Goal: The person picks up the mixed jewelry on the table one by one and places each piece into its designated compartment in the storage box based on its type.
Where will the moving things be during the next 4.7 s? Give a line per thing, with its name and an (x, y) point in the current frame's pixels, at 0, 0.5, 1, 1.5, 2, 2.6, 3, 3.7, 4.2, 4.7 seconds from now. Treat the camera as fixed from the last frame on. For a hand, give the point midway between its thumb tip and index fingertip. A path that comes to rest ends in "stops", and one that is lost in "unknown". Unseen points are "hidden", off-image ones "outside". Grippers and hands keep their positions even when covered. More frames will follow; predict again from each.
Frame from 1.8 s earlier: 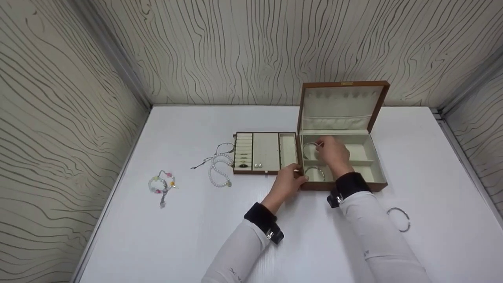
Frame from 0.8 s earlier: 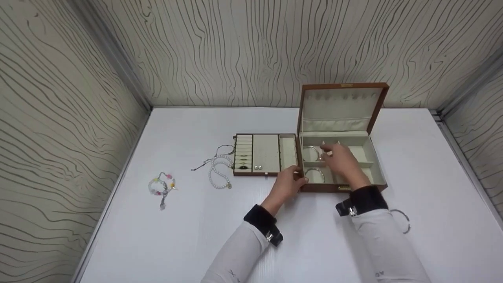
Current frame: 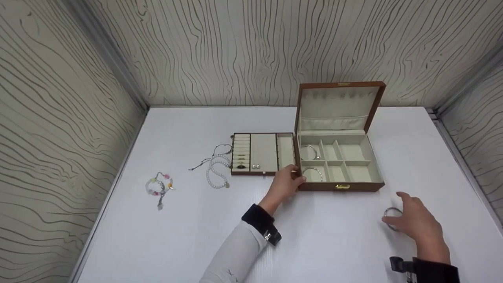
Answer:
dark patterned silver bangle: (395, 219) (395, 219) (394, 218) (394, 219) (394, 212) (383, 179) (367, 165) (360, 171) stops
right hand: (395, 212) (394, 228) (393, 225) (393, 225) (393, 215) (384, 183) (370, 170) (360, 178) (364, 179) (359, 177)

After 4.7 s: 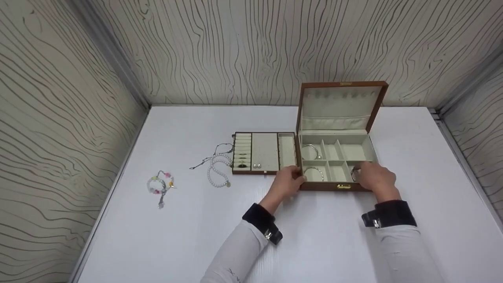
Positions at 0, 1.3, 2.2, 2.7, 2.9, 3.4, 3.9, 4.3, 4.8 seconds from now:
brown jewelry box with lid: (340, 145) (342, 155) stops
dark patterned silver bangle: (360, 174) (364, 186) stops
white pearl necklace: (219, 170) (219, 170) (219, 170) (219, 170) (220, 171) (220, 171) (213, 165) (204, 150) (242, 153)
left hand: (310, 180) (310, 193) (234, 179) (215, 170) (217, 170) (217, 175) (209, 163) (208, 147) (243, 144)
right hand: (361, 177) (366, 186) (386, 183) stops

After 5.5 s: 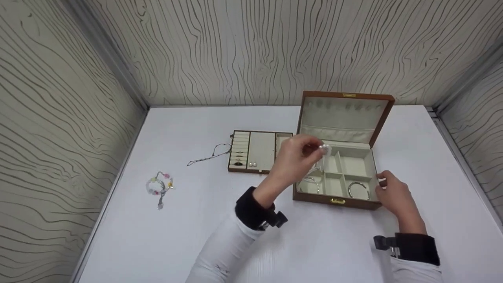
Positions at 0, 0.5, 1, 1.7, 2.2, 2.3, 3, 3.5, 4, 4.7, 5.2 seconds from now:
white pearl necklace: (324, 164) (343, 177) (331, 184) (333, 186) stops
left hand: (329, 156) (351, 171) (336, 176) (333, 184) (336, 186) (336, 187) (331, 191) (329, 192) (336, 193) (313, 180) (258, 161)

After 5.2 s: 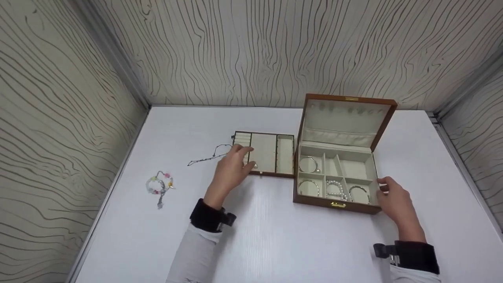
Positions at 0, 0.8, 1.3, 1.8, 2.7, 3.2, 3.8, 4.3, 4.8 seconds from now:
colorful bead bracelet: (160, 185) (160, 185) (163, 182) (164, 183) (151, 181) (161, 168) (196, 152) (261, 151) (306, 146)
left hand: (259, 163) (159, 185) (164, 193) (161, 198) (142, 174) (152, 160) (191, 142) (263, 134) (317, 134)

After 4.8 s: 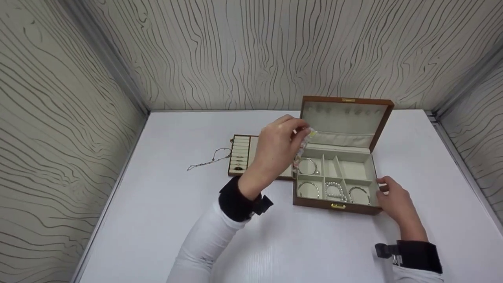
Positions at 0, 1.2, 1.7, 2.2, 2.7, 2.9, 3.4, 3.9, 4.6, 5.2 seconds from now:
colorful bead bracelet: (303, 149) (352, 153) (364, 147) (348, 163) (352, 164) (349, 167) stops
left hand: (314, 137) (370, 141) (379, 139) (354, 163) (358, 165) (354, 168) (353, 172) (355, 175) (327, 168) (245, 156)
right hand: (382, 193) (381, 180) stops

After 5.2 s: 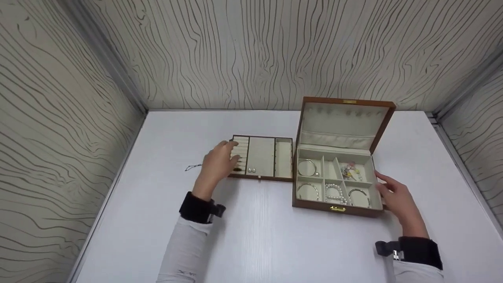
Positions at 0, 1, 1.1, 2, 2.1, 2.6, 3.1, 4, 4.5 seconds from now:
thin dark chain necklace: (193, 167) (193, 167) (212, 159) stops
left hand: (245, 157) (209, 164) (213, 164) (195, 168) (194, 168) (200, 170) (193, 168) (194, 149) (194, 152)

